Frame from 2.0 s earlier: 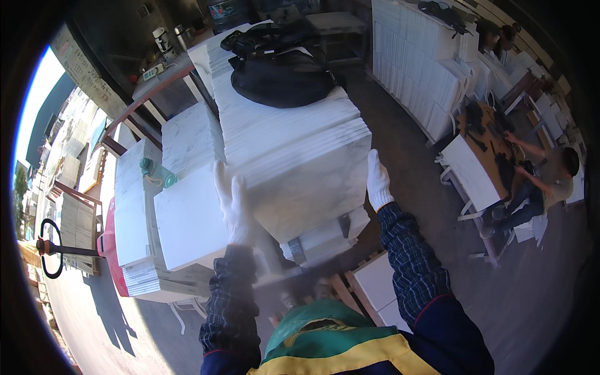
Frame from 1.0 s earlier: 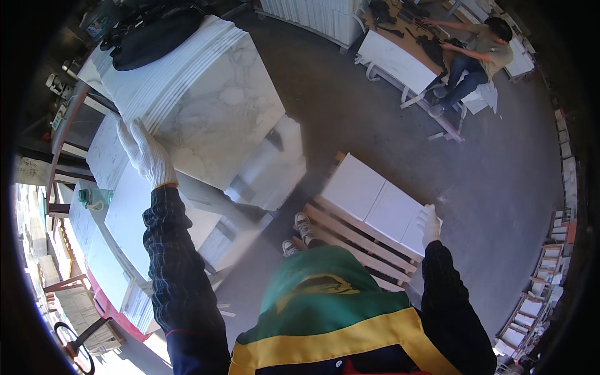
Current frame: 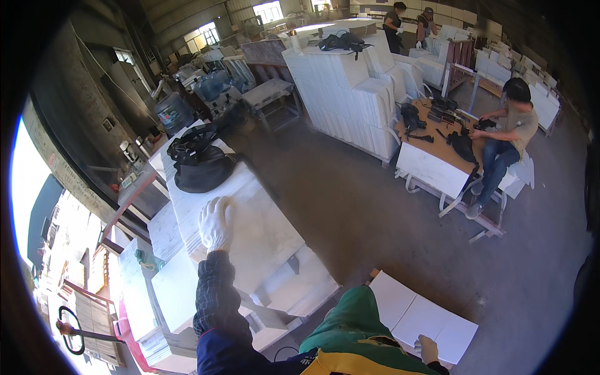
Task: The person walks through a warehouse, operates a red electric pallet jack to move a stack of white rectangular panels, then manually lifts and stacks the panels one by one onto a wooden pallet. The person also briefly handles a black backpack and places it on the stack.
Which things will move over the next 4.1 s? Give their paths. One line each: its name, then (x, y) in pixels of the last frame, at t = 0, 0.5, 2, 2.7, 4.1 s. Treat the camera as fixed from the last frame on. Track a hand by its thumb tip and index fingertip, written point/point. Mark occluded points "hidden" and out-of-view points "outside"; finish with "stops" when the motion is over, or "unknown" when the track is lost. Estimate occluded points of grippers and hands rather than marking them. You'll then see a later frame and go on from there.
black backpack with attached device: (201, 161) (201, 161) (197, 161) (197, 153) (286, 65)
left hand: (231, 208)/(226, 200) (214, 207)/(213, 211) (199, 164)/(187, 175) (189, 159)/(183, 172) (260, 71)/(256, 74)
right hand: (421, 336)/(416, 342) (415, 291)/(414, 295) (203, 143)/(190, 146) (204, 133)/(189, 137) (296, 51)/(283, 43)

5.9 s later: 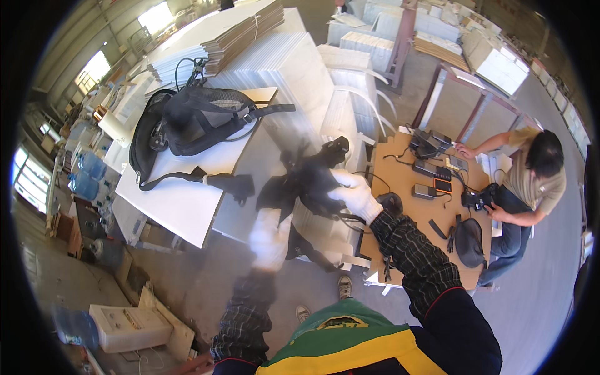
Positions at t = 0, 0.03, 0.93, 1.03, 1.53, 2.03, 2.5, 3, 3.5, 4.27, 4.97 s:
black backpack with attached device: (305, 187) (305, 187) (319, 191) (321, 189) (323, 184) (321, 187) (295, 213) (293, 206) (285, 207) (304, 238) hidden
left hand: (288, 218)/(282, 215) (291, 218)/(284, 215) (320, 227)/(305, 220) (322, 220)/(304, 212) (331, 192)/(324, 195) (326, 203)/(321, 195) (281, 211)/(281, 203) (252, 222)/(255, 217) (295, 246)/(287, 226) outside (438, 363)/(435, 358)
right hand: (332, 194)/(322, 174) (333, 196)/(323, 176) (331, 234)/(332, 211) (331, 234)/(331, 211) (354, 200)/(351, 195) (347, 180)/(346, 173) (297, 188)/(295, 181) (334, 173)/(317, 173) (321, 191)/(320, 192) (324, 329)/(315, 332) outside

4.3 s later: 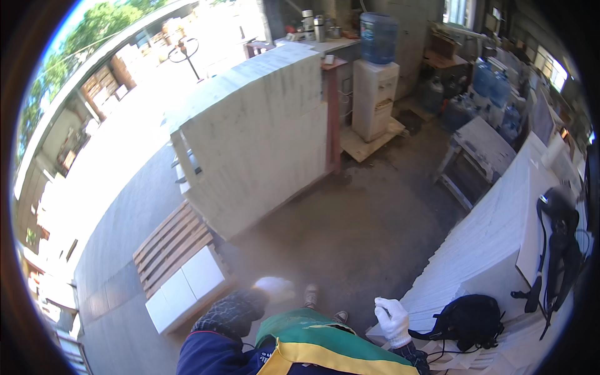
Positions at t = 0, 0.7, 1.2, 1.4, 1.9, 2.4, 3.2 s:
left hand: (290, 296)/(287, 291) (213, 345)/(219, 346) (170, 313)/(177, 316) (164, 307)/(170, 312) (149, 263)/(154, 268) (131, 196)/(135, 198) (141, 152)/(142, 156)
right hand: (375, 308)/(377, 300) (269, 289)/(275, 286) (188, 236)/(191, 237) (156, 225)/(160, 228) (171, 176)/(174, 178) (170, 184)/(173, 186) (147, 95)/(148, 94)

